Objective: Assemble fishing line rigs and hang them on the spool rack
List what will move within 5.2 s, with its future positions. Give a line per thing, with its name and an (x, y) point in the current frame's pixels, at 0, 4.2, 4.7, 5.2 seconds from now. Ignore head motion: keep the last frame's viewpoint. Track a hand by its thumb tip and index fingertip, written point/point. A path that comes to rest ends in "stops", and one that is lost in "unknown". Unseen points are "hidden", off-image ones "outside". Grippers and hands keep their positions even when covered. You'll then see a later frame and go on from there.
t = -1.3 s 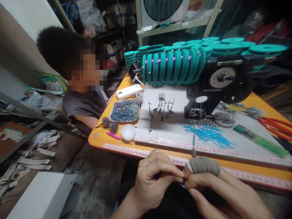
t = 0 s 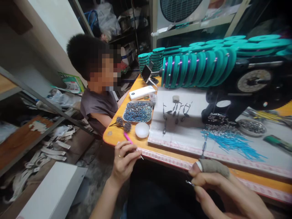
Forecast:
pink-handled needle tool: (129, 139) outside outside outside
fishing line rig with sinker: (204, 148) (187, 158) (182, 155) (190, 160)
left hand: (138, 152)/(142, 152) (169, 174)/(172, 184) (171, 178)/(172, 186) (186, 188)/(187, 193)

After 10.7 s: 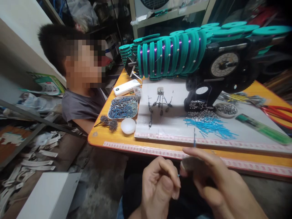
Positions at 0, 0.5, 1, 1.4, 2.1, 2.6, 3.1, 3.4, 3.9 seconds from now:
pink-handled needle tool: hidden hidden hidden hidden hidden hidden (174, 199) (173, 206) (172, 208)
fishing line rig with sinker: (195, 143) (189, 150) (188, 165) (187, 165) (190, 158) (185, 165) (190, 150) (189, 149) (191, 152)
left hand: (164, 177)/(176, 190) (169, 173)/(180, 192) (166, 158)/(171, 189) (157, 158)/(167, 188) (167, 165)/(175, 195) (155, 157)/(162, 186) (163, 165)/(174, 174) (175, 170)/(172, 166) (177, 172)/(172, 169)
right hand: (200, 192)/(182, 155) (197, 200)/(173, 164) (210, 163)/(185, 155) (212, 151)/(179, 146) unknown

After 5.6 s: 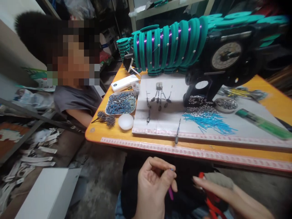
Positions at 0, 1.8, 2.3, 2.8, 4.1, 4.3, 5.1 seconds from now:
pink-handled needle tool: (171, 193) (166, 197) hidden hidden (108, 126) stops
fishing line rig with sinker: (177, 139) (177, 139) (177, 125) (178, 112) (174, 114) stops
left hand: (174, 168)/(167, 171) (165, 165)/(169, 164) unknown

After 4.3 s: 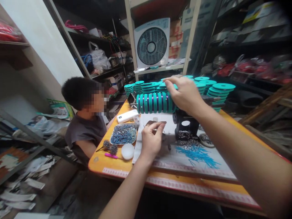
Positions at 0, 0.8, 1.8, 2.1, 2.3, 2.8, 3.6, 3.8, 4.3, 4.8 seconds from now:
fishing line rig with sinker: hidden hidden (172, 161) (166, 157) (165, 155) (165, 152) (173, 160) (164, 157) (163, 151) (163, 150)
thin blue tube: hidden hidden hidden hidden hidden hidden (195, 193) (190, 197) (186, 193) (183, 189)
left hand: (164, 124)/(167, 124) (165, 139)/(165, 133) outside (181, 207)/(189, 210) (175, 195)/(181, 196) (174, 182)/(178, 182) (183, 190)/(185, 197) (181, 190)/(184, 195) (177, 188)/(180, 194) (183, 193)/(185, 190)
right hand: (165, 83)/(163, 85) (160, 119)/(159, 128) outside (211, 211)/(209, 215) (204, 164)/(201, 157) (203, 158)/(199, 151) (194, 193)/(193, 190) (189, 197)/(188, 195) (186, 196)/(183, 187) (196, 202)/(184, 186)

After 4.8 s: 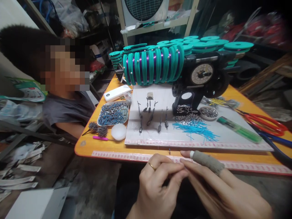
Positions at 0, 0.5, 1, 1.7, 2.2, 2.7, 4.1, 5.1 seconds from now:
green lighter: (240, 130) (240, 130) (240, 130) (240, 130) (232, 125) hidden (213, 187) (219, 173)
fishing line rig with sinker: (159, 128) (160, 129) (165, 133) (172, 134) (172, 131) (171, 130) (171, 132) (165, 130)
thin blue tube: (182, 167) (178, 163) (177, 167) (183, 169) (187, 170) (192, 169) (193, 173) hidden
left hand: (182, 171)/(185, 169) (173, 161)/(173, 168) (172, 160)/(173, 167) (175, 161)/(177, 169) (181, 162)/(176, 168) (186, 163)/(180, 167) (187, 168)/(184, 174) (195, 176)/(194, 175)
right hand: (194, 176)/(183, 163) (185, 172)/(184, 162) (175, 172)/(176, 163) (176, 172)/(177, 168) (231, 127)/(229, 115) unknown

